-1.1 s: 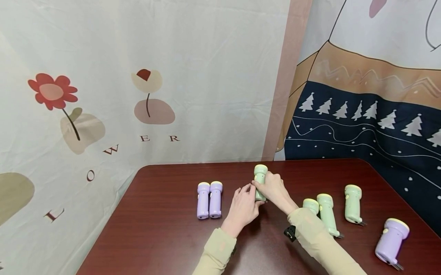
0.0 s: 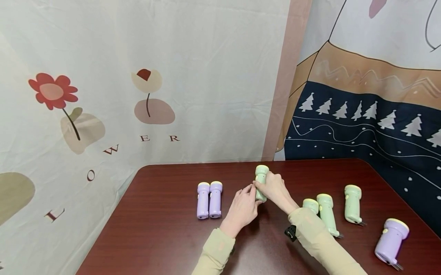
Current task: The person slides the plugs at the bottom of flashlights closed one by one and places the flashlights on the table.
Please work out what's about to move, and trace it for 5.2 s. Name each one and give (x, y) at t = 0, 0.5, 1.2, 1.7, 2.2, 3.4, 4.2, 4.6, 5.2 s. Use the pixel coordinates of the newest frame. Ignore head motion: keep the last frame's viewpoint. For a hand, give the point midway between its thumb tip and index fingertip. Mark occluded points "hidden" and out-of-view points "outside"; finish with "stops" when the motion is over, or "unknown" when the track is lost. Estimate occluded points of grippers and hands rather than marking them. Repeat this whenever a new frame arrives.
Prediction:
light green flashlight: (261, 183) (261, 184) (259, 186) (249, 189) (236, 196) (229, 198) stops
left hand: (252, 193) (252, 194) (250, 195) (235, 200) (219, 204) (222, 206) (227, 206) stops
right hand: (254, 181) (254, 182) (252, 184) (241, 188) (228, 195) (223, 196) (260, 189) (294, 198) (303, 214)

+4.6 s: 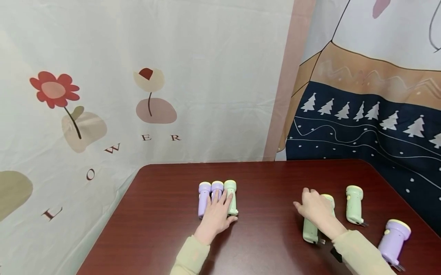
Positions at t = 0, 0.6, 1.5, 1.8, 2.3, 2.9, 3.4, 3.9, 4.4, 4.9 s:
light green flashlight: (311, 221) (310, 221) (313, 221) (311, 219) (309, 216) (301, 207) (296, 203) (290, 199) (282, 197) (275, 196)
right hand: (295, 199) (304, 214) (303, 219) (302, 219) (303, 213) (298, 201) (292, 197) (285, 194) (276, 193) (270, 191)

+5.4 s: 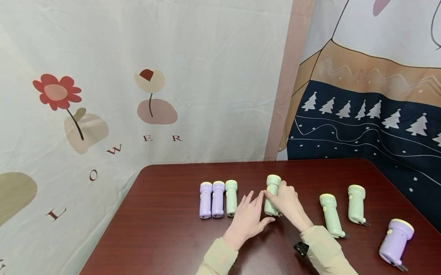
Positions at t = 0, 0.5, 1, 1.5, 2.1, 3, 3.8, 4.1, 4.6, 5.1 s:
light green flashlight: (272, 196) (271, 194) (270, 194) (269, 194) (269, 195) (268, 195) (267, 196) (267, 196) (266, 198) (262, 199)
left hand: (262, 205) (263, 205) (263, 204) (261, 204) (261, 205) (259, 206) (257, 206) (257, 207) (256, 208) (250, 207)
right hand: (268, 191) (266, 189) (265, 189) (264, 190) (263, 190) (261, 190) (261, 191) (260, 191) (260, 192) (255, 194)

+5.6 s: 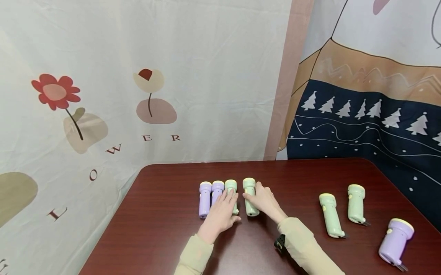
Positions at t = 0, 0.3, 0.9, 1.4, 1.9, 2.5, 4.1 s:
left hand: (233, 207) (233, 207) (235, 206) (240, 208) (242, 210) unknown
right hand: (244, 193) (240, 192) (238, 193) (250, 190) (278, 185) (321, 190) (324, 205)

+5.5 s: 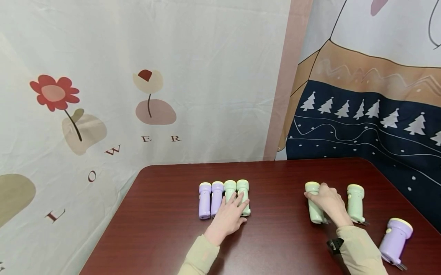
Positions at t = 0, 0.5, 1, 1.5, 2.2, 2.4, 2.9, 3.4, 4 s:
light green flashlight: (315, 202) (306, 198) (297, 195) (287, 192) (273, 192) (272, 192) (269, 191) stops
right hand: (309, 193) (300, 188) (290, 185) (280, 183) (269, 182) (268, 182) (266, 181) stops

